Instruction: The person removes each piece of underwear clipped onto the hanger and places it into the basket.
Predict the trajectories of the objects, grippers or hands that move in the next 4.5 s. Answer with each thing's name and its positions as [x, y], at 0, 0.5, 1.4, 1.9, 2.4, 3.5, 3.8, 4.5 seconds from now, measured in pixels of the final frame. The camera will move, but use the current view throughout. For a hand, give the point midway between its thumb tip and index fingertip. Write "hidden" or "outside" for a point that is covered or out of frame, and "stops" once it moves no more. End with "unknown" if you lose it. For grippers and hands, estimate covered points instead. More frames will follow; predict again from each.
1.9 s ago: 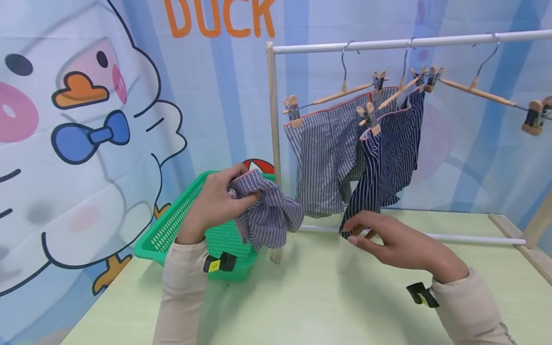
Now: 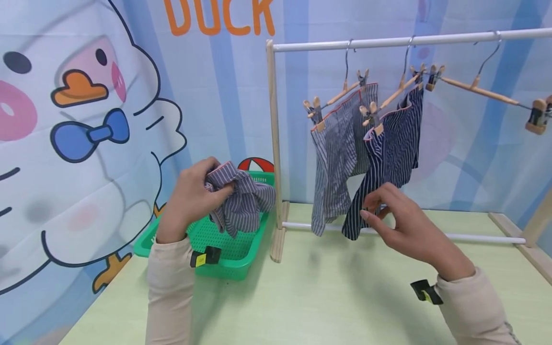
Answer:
purple-gray striped underwear: [240, 199] [233, 199] [228, 206] [229, 216] [231, 220] [235, 217] [236, 221] [236, 231]
left hand: [230, 181] [224, 181] [222, 187] [229, 196] [234, 197] [242, 191] [241, 198] [236, 214]
right hand: [357, 210] [356, 212] [362, 210] [362, 210] [365, 209] [370, 206] stops

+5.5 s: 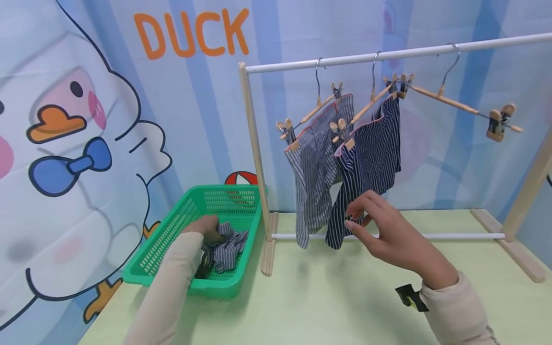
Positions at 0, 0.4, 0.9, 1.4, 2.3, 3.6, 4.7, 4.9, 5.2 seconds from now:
navy pinstriped underwear: [367, 163] [367, 163] [367, 163] [367, 163] [367, 163] [367, 163] [351, 190] [352, 190] [354, 187]
right hand: [341, 220] [339, 216] [344, 192] [348, 179] [346, 157] [330, 135] [343, 132] stops

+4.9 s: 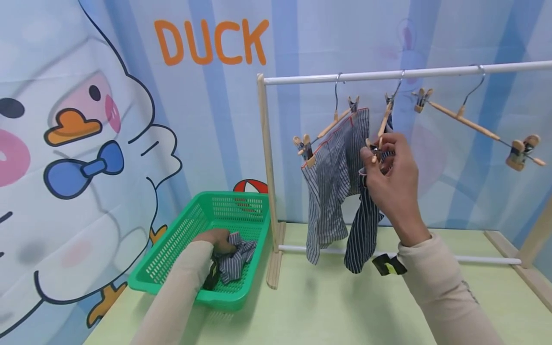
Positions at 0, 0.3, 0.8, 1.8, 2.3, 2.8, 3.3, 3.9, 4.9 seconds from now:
purple-gray striped underwear: [235, 258] [235, 256] [235, 257] [243, 256] [244, 257] [248, 258] [249, 253] stops
navy pinstriped underwear: [366, 206] [368, 203] [370, 204] [382, 218] [380, 219] [381, 223] [383, 230] [380, 233] [377, 235]
wooden clip hanger: [386, 115] [386, 112] [387, 110] [413, 120] [414, 122] [418, 127] [419, 135] [414, 143] [410, 149]
left hand: [235, 241] [235, 241] [235, 242] [236, 239] [237, 233] [236, 233] [244, 225] [246, 210] [263, 201]
right hand: [361, 147] [363, 147] [364, 147] [375, 162] [373, 166] [374, 170] [375, 175] [370, 182] [367, 191]

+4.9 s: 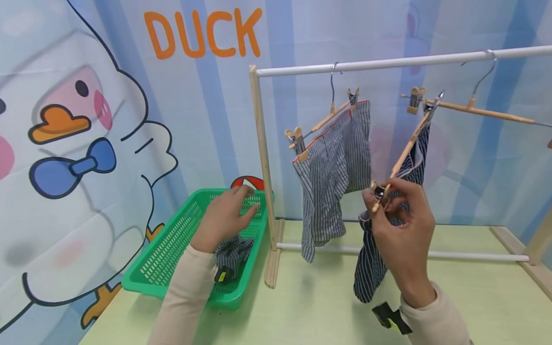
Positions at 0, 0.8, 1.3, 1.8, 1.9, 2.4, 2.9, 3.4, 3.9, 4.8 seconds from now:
navy pinstriped underwear: [376, 235] [375, 237] [371, 238] [376, 220] [375, 219] [384, 204] [381, 206] [391, 211] [387, 217] [380, 224]
wooden clip hanger: [411, 143] [416, 148] [412, 152] [398, 158] [397, 158] [391, 160] [385, 162] [391, 163] [386, 169] [382, 177]
left hand: [259, 199] [268, 196] [271, 195] [276, 195] [278, 196] [294, 204] [311, 210] [324, 219] [330, 223] [330, 224]
right hand: [366, 188] [368, 194] [363, 198] [347, 204] [345, 206] [339, 209] [333, 212] [334, 214] [331, 219] [320, 224]

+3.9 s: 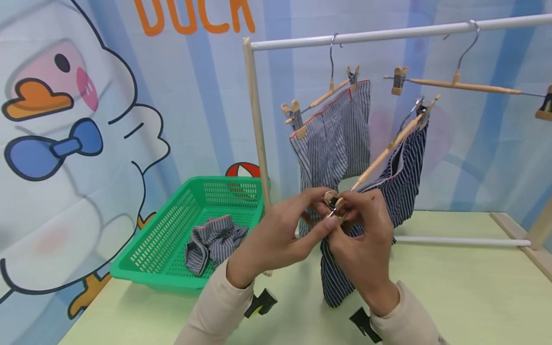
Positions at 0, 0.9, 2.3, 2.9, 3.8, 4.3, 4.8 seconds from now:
navy pinstriped underwear: [390, 199] [382, 207] [346, 234] [344, 236] [348, 236] [345, 240] [345, 247]
wooden clip hanger: [390, 149] [385, 157] [369, 167] [365, 166] [364, 171] [362, 176] [360, 185]
left hand: [329, 207] [329, 209] [298, 192] [291, 190] [289, 190] [286, 191] [284, 193]
right hand: [330, 204] [318, 209] [339, 183] [384, 165] [413, 155] [415, 157] [410, 171]

